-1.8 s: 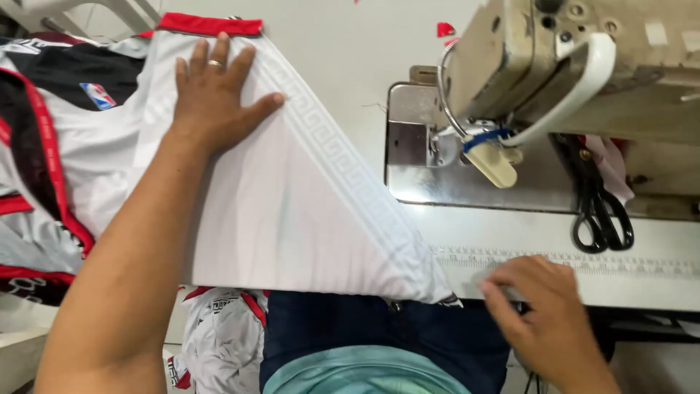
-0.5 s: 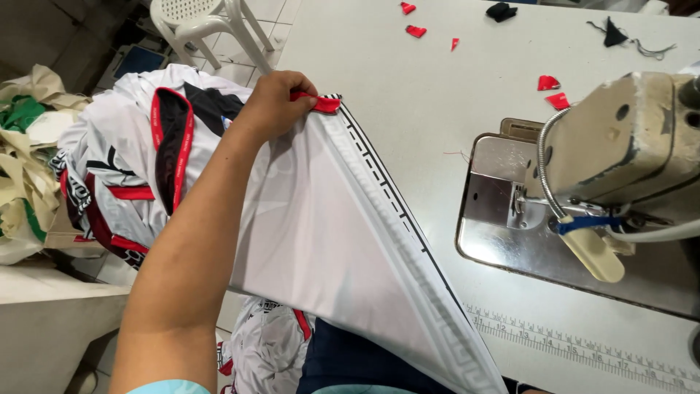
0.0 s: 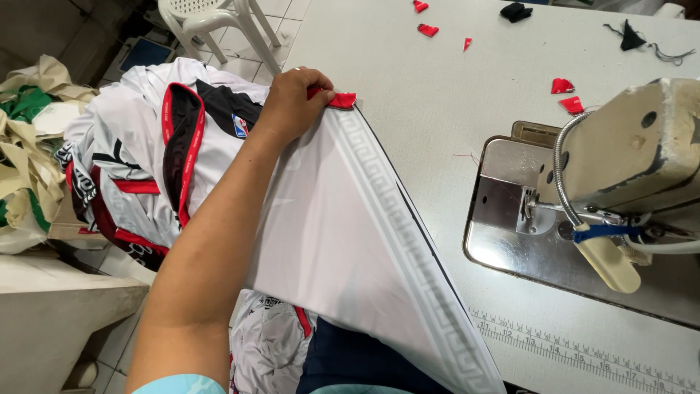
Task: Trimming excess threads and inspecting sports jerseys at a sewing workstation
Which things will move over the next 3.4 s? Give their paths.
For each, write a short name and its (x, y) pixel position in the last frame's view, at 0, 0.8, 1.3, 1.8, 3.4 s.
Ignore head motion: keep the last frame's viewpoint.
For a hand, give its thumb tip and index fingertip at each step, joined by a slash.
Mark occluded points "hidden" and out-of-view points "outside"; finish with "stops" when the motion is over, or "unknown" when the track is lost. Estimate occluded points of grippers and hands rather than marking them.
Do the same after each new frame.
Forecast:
white basketball jersey with red trim: (345, 235) (353, 210) (352, 208) (353, 205) (365, 214)
left hand: (329, 93)/(332, 95) (503, 243)/(503, 247) (501, 233)/(497, 243) (509, 205)/(510, 212) (486, 242)/(490, 221)

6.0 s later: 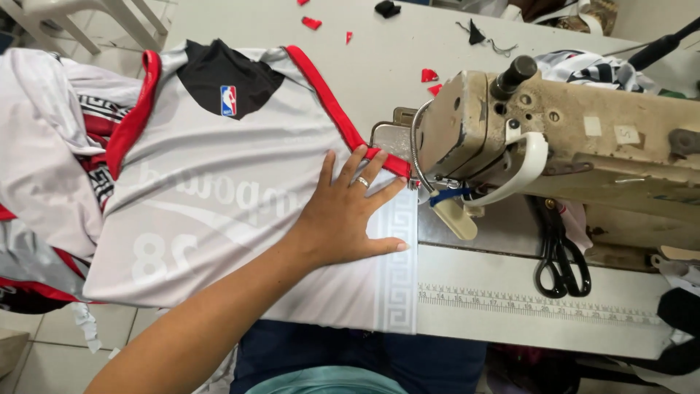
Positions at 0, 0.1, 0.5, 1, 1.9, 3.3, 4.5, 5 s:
white basketball jersey with red trim: (252, 197) (247, 196) (239, 185) (234, 194) (208, 237) (244, 239) (221, 270) (222, 271)
black tailor's scissors: (558, 250) (558, 250) (558, 250) (558, 250) (397, 299) (498, 327) (404, 286) (412, 307)
left hand: (402, 249)/(398, 183) (401, 249)/(399, 184) (374, 185)/(362, 128) (342, 196)/(325, 133) (353, 283)/(315, 213) (265, 137)/(217, 93) (337, 331)/(321, 263) (335, 333)/(319, 271)

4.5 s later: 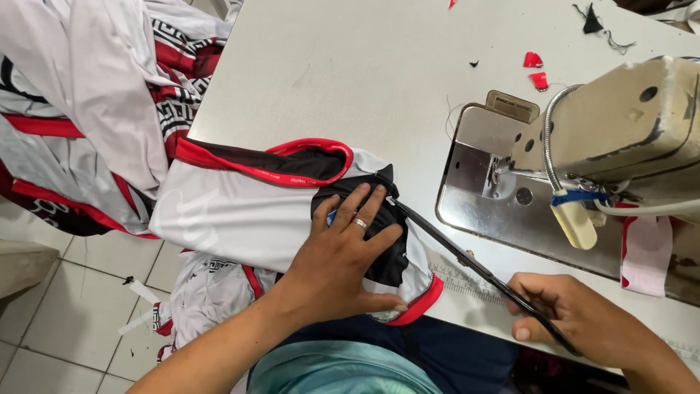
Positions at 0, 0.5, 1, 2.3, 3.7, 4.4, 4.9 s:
white basketball jersey with red trim: (290, 224) (288, 223) (281, 222) (335, 280) (356, 166) (248, 185) (389, 172)
black tailor's scissors: (487, 276) (493, 300) (452, 274) (612, 278) stops
left hand: (400, 308)/(395, 236) (397, 310)/(394, 243) (392, 310)/(396, 244) (331, 316)/(332, 219) (367, 260)/(350, 183) (163, 45)/(192, 38) (470, 183)/(473, 147)
right hand: (502, 324)/(530, 321) (517, 336)/(498, 330) (453, 308)/(465, 324) (362, 137)/(380, 109) (421, 237)/(434, 246) (342, 377)/(350, 376) (449, 264)/(471, 225)

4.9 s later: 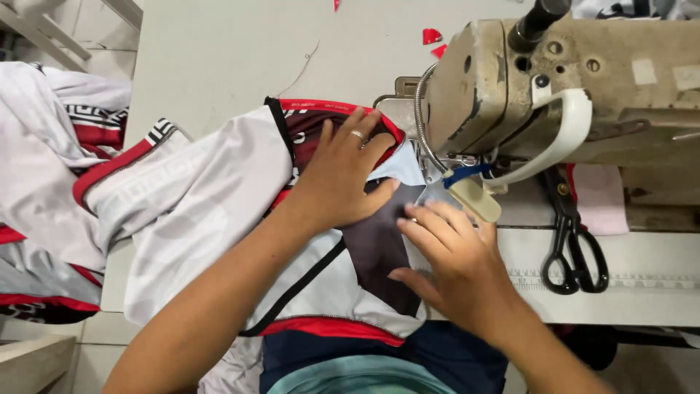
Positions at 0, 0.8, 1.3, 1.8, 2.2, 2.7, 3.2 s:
white basketball jersey with red trim: (268, 213) (316, 219) (316, 219) (316, 219) (316, 219) (316, 219) (277, 200)
red and white collar band: (599, 199) (600, 191) (516, 238) (508, 255) (541, 348) (344, 238) (361, 165)
left hand: (394, 183)/(388, 146) (378, 217)/(386, 184) (453, 344)/(430, 329) (504, 341)/(471, 323) outside (364, 163)/(370, 162) (400, 236)/(407, 208)
right hand: (392, 271)/(400, 226) (603, 230)/(609, 220) (477, 328)/(477, 332) (540, 218)/(549, 217) (591, 393)/(553, 361) (417, 227)/(433, 238) (403, 245)/(426, 189)

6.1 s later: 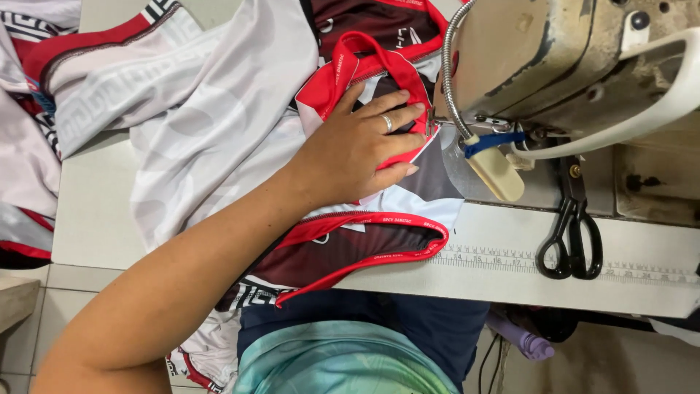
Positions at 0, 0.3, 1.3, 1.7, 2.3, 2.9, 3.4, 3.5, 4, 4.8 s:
white basketball jersey with red trim: (257, 153) (258, 158) (272, 169) (273, 134) (285, 131) (286, 139) (263, 134) (265, 137) (279, 135) (282, 120)
black tailor's scissors: (572, 213) (572, 213) (549, 197) (591, 221) (624, 219) stops
red and white collar band: (366, 88) (367, 89) (353, 108) (393, 86) (385, 85) (399, 106) (381, 103) (382, 103) (396, 102) (393, 91)
left hand: (412, 167)/(419, 146) (410, 184)/(414, 149) (444, 195)/(429, 110) (415, 160)/(404, 122) (348, 166)/(408, 134) (414, 205)/(419, 200) (400, 189)/(406, 200) (398, 188)/(405, 200) (410, 191)/(418, 197) (395, 184)/(427, 177)

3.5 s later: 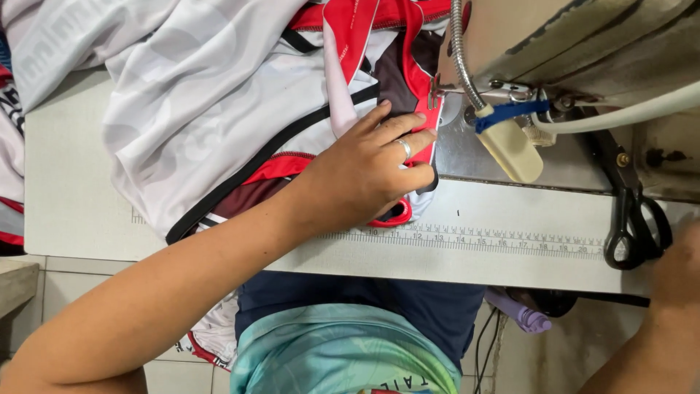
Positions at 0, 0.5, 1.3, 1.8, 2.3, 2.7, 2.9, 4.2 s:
white basketball jersey with red trim: (241, 109) (252, 103) (255, 88) (276, 80) (278, 104) (265, 134) (266, 133) (259, 148)
black tailor's scissors: (629, 195) (629, 195) (629, 195) (629, 195) (629, 195) (629, 195) (629, 195) (678, 249)
red and white collar band: (377, 68) (394, 66) (391, 54) (390, 67) (478, 139) (530, 210) stops
left hand: (396, 166)/(404, 179) (409, 169)/(418, 176) (393, 161)/(428, 153) (368, 158)/(370, 158) (379, 237)/(358, 240) (291, 288)/(278, 313) (283, 283)/(281, 320) (441, 302)/(447, 298)

